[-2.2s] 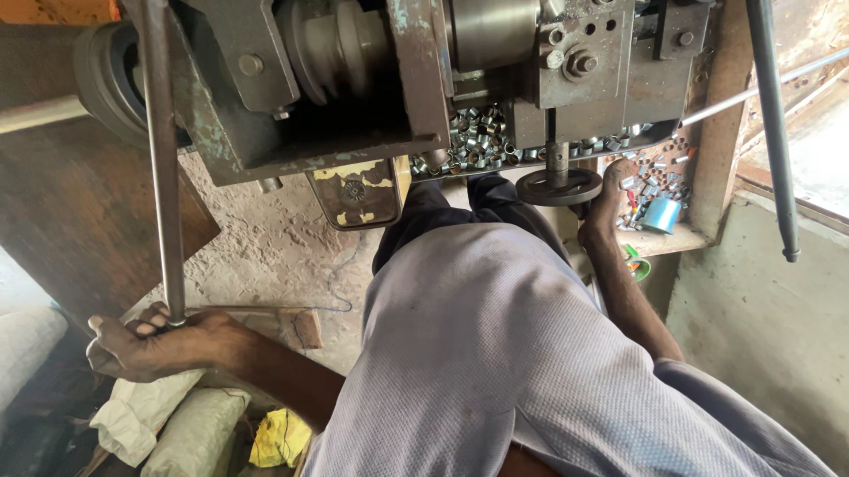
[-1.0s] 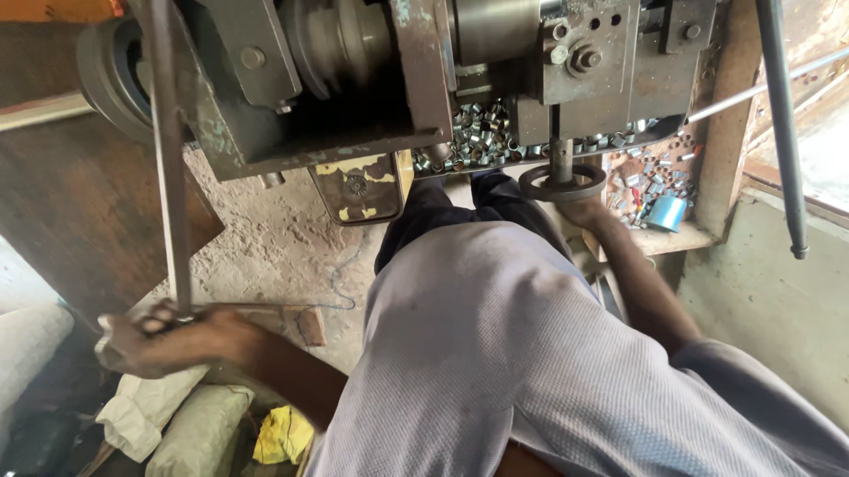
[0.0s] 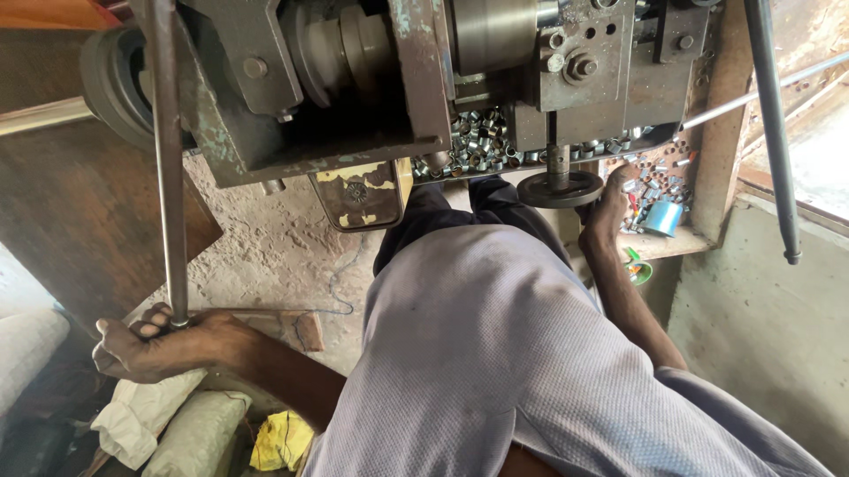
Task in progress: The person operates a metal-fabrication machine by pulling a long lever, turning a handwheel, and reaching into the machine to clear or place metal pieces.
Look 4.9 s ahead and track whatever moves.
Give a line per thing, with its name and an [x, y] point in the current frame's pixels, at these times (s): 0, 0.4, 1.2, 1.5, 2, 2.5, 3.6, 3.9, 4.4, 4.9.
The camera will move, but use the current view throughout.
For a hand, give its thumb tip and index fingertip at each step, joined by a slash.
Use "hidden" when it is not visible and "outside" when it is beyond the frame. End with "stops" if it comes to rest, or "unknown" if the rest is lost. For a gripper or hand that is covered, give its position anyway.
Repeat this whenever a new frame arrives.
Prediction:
long silver lever with knob: [170, 166] [168, 165] [175, 186] [173, 210] [292, 308] stops
round metal handwheel: [560, 188] [560, 186] [555, 180] [545, 176] hidden hidden [557, 215] stops
left hand: [104, 329]/[116, 333] [105, 330]/[117, 332] [114, 333]/[119, 325] [132, 337]/[137, 342] [324, 370]/[312, 365] [522, 379]/[547, 364] [535, 383]/[571, 394] [533, 405]/[566, 412] [541, 405]/[569, 409] [544, 392]/[576, 388]
right hand: [632, 173]/[583, 179] [627, 169]/[577, 175] [518, 206]/[524, 191] [574, 215]/[597, 221] [470, 294]/[451, 265] [525, 288]/[514, 297] [551, 327]/[548, 314] [556, 304]/[554, 295] [541, 309]/[544, 303] [539, 312]/[551, 306]

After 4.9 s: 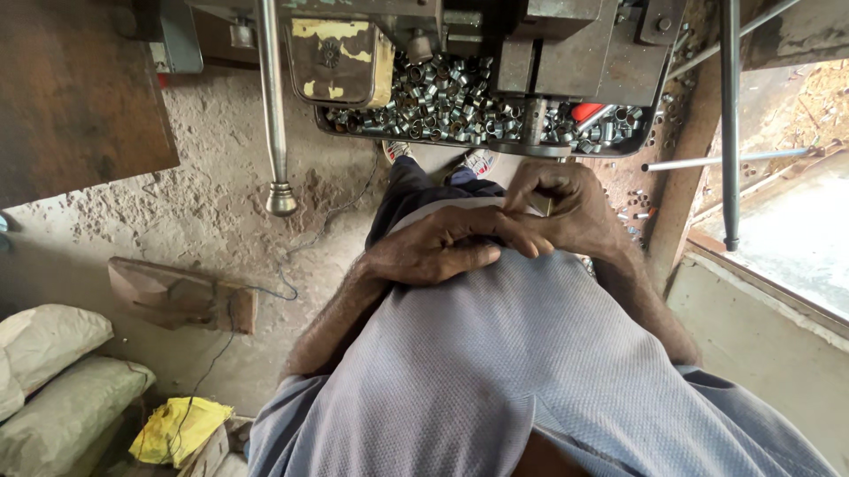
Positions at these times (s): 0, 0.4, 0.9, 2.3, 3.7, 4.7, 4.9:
long silver lever with knob: [272, 82] [272, 82] [272, 82] [272, 82] [272, 82] [243, 23] [233, 16]
left hand: [499, 259]/[532, 250] [497, 261]/[535, 253] [499, 262]/[532, 251] [504, 246]/[529, 236] [516, 262]/[538, 242] [296, 167]/[234, 141] [275, 143]/[247, 126]
right hand: [502, 221]/[514, 212] [510, 226]/[518, 218] [501, 232]/[511, 216] [498, 236]/[498, 221] [487, 233]/[496, 215] outside outside

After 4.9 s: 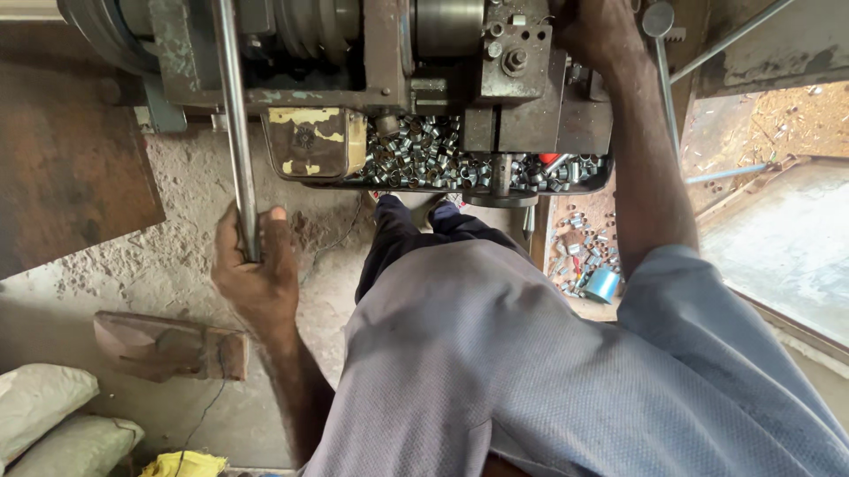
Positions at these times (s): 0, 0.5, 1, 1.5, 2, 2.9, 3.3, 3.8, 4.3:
long silver lever with knob: [235, 109] [239, 97] [239, 103] [247, 119] [255, 116] [213, 38] [208, 44] [208, 50] [210, 40]
left hand: [276, 212]/[250, 196] [294, 209]/[270, 193] [295, 210]/[270, 194] [295, 214]/[271, 197] [286, 208]/[273, 202] [239, 210]/[226, 198] [232, 206]/[223, 196] [219, 213]/[221, 207] [307, 151]/[296, 138]
right hand: [554, 28]/[561, 11] outside [525, 5]/[530, 0] [517, 14]/[516, 19] [604, 82]/[610, 75] [639, 110]/[641, 130] [632, 110]/[645, 125] [635, 115]/[647, 132] [580, 111]/[594, 124]

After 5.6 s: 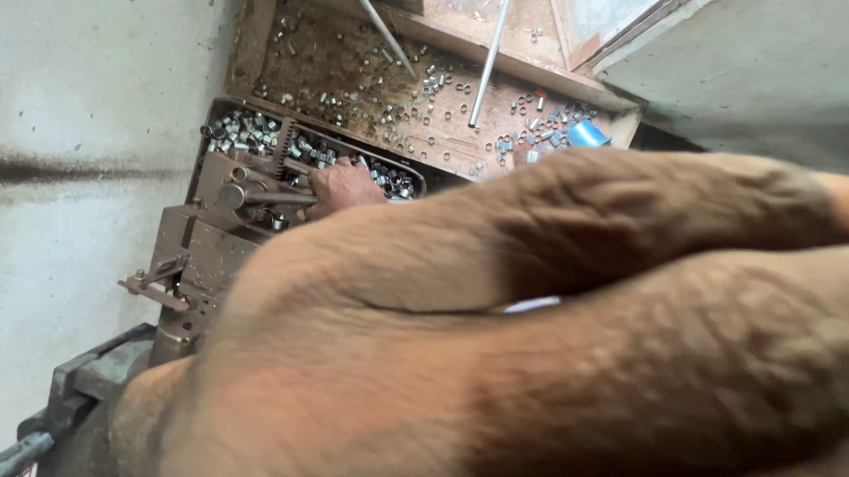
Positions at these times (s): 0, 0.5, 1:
right hand: [304, 221]/[316, 198] [345, 219]/[343, 205] [541, 167]/[544, 171]

